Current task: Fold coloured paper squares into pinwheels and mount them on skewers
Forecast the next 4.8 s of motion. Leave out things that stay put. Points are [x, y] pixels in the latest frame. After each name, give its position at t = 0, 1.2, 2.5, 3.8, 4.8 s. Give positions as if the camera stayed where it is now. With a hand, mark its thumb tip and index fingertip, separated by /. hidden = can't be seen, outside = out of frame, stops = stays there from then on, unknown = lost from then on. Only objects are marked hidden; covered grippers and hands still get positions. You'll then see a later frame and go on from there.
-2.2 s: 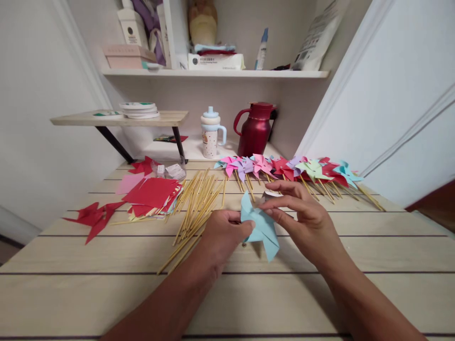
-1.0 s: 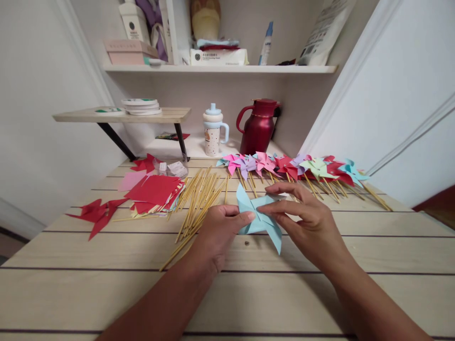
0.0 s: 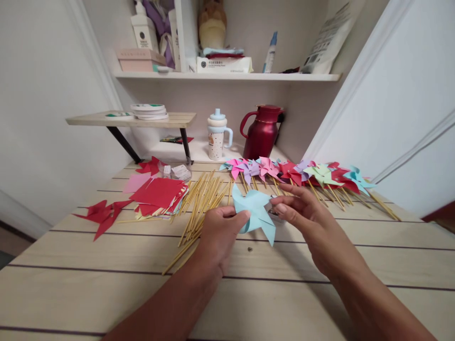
light blue paper pinwheel: [254, 211] [262, 215] [244, 203] [258, 212] [256, 214]
left hand: [254, 212]/[255, 216] [265, 215]/[264, 222] [244, 203]/[243, 203] [261, 213]/[254, 223] [256, 214]/[255, 217]
right hand: [277, 204]/[278, 189] [263, 218]/[276, 232] [270, 225]/[266, 210] [265, 220]/[269, 226] [287, 206]/[282, 210]

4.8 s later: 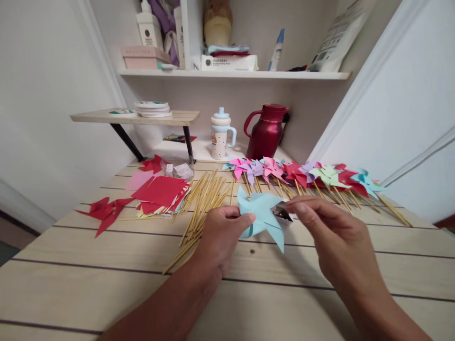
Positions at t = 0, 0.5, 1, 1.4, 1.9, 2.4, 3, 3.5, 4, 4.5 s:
light blue paper pinwheel: [259, 215] [270, 227] [267, 222] [268, 222] [270, 224] [270, 225] [267, 223] [259, 212] [271, 222] [272, 229]
left hand: [259, 215]/[258, 218] [267, 223]/[263, 231] [267, 220]/[264, 224] [267, 220]/[264, 222] [270, 222]/[266, 225] [268, 222]/[266, 226] [267, 221]/[265, 225] [258, 212]/[257, 217] [268, 223]/[269, 230] [269, 227]/[270, 234]
right hand: [292, 207]/[287, 211] [285, 213]/[276, 208] [282, 214]/[273, 217] [281, 213]/[273, 215] [282, 214]/[275, 217] [284, 212]/[274, 210] [275, 217]/[267, 218] [294, 201]/[294, 187] [303, 200]/[290, 188] [276, 216]/[272, 210]

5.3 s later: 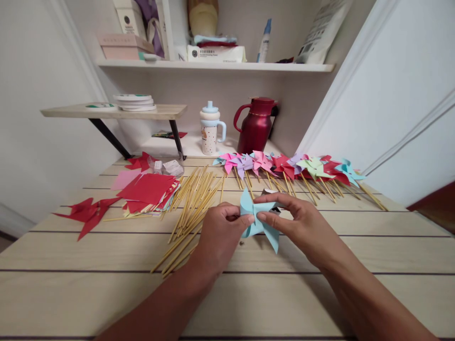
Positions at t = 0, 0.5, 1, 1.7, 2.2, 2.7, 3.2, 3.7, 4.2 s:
light blue paper pinwheel: [257, 219] [258, 218] [259, 218] [262, 217] [249, 211] [241, 204] [256, 218] [253, 214] [234, 199]
left hand: [253, 217]/[251, 227] [255, 216]/[254, 222] [260, 214]/[261, 222] [264, 220]/[258, 214] [252, 211]/[251, 211] [240, 207]/[241, 209] [256, 220]/[259, 218] [254, 216]/[253, 215] [236, 204]/[235, 201]
right hand: [259, 213]/[255, 203] [260, 211]/[260, 207] [263, 211]/[265, 193] [265, 210]/[268, 186] [271, 197]/[271, 180] [286, 186]/[273, 179] [263, 205]/[259, 205] [269, 194]/[267, 182] [272, 193]/[272, 180]

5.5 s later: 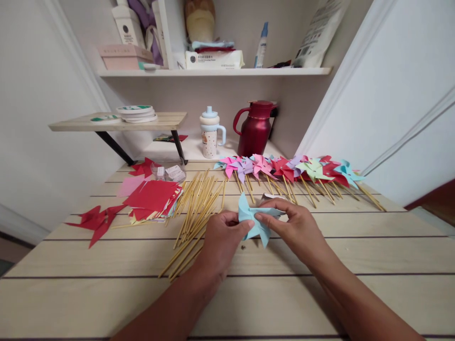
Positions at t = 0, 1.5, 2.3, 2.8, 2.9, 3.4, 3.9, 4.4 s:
light blue paper pinwheel: [256, 220] [254, 220] [231, 205] [234, 204] [235, 203] [238, 207] [244, 208] [249, 213]
left hand: [256, 222]/[255, 220] [256, 220]/[254, 220] [234, 208]/[232, 208] [236, 207]/[234, 205] [237, 208]/[236, 206] [240, 210]/[239, 208] [246, 212]/[245, 209] [251, 217]/[251, 216]
right hand: [258, 214]/[258, 213] [257, 215]/[257, 216] [271, 200]/[267, 201] [266, 204]/[262, 197] [265, 206]/[261, 197] [262, 209]/[260, 199] [257, 214]/[265, 207] [257, 214]/[259, 211]

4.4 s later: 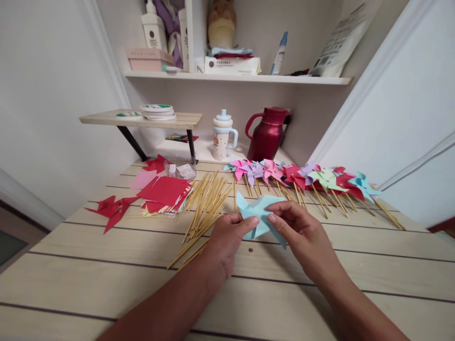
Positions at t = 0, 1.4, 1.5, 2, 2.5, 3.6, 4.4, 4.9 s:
light blue paper pinwheel: [260, 214] [253, 210] [251, 210] [255, 211] [257, 213] [257, 213] [265, 222] [262, 220]
left hand: [263, 218]/[262, 218] [253, 210]/[253, 207] [252, 210]/[251, 207] [257, 213]/[257, 212] [260, 214]/[261, 214] [254, 214]/[254, 219] [268, 223]/[267, 225] [266, 221]/[264, 221]
right hand: [269, 216]/[270, 213] [267, 223]/[270, 210] [267, 224]/[266, 215] [266, 222]/[267, 224] [267, 219]/[270, 224] [283, 208]/[272, 221] [268, 216]/[274, 227] [266, 217]/[276, 229]

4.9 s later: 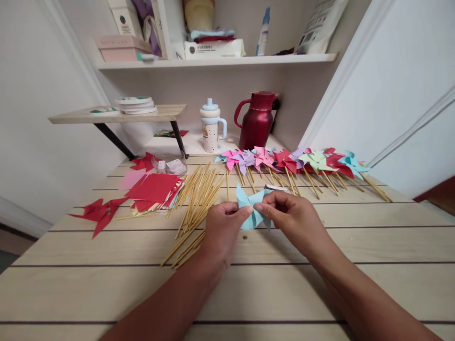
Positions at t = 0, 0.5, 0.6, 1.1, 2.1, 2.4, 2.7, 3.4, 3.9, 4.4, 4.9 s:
light blue paper pinwheel: [252, 207] [249, 207] [247, 205] [253, 207] [263, 189] [255, 196] [257, 196] [258, 198] [253, 202] stops
left hand: [256, 208]/[255, 208] [249, 207]/[252, 205] [246, 205]/[248, 204] [252, 206]/[252, 207] [265, 205]/[238, 182] [256, 201]/[254, 203] [256, 204]/[257, 205] [250, 199]/[243, 196] [248, 197]/[252, 206] [256, 204]/[251, 204] [256, 203]/[254, 201]
right hand: [256, 204]/[267, 215] [261, 199]/[264, 202] [272, 189]/[273, 190] [255, 209]/[256, 213] [268, 190]/[270, 192] [259, 196]/[262, 201] [260, 196]/[265, 206] [259, 197]/[265, 203] [254, 203]/[261, 210] [255, 201]/[262, 209] [255, 202]/[259, 207]

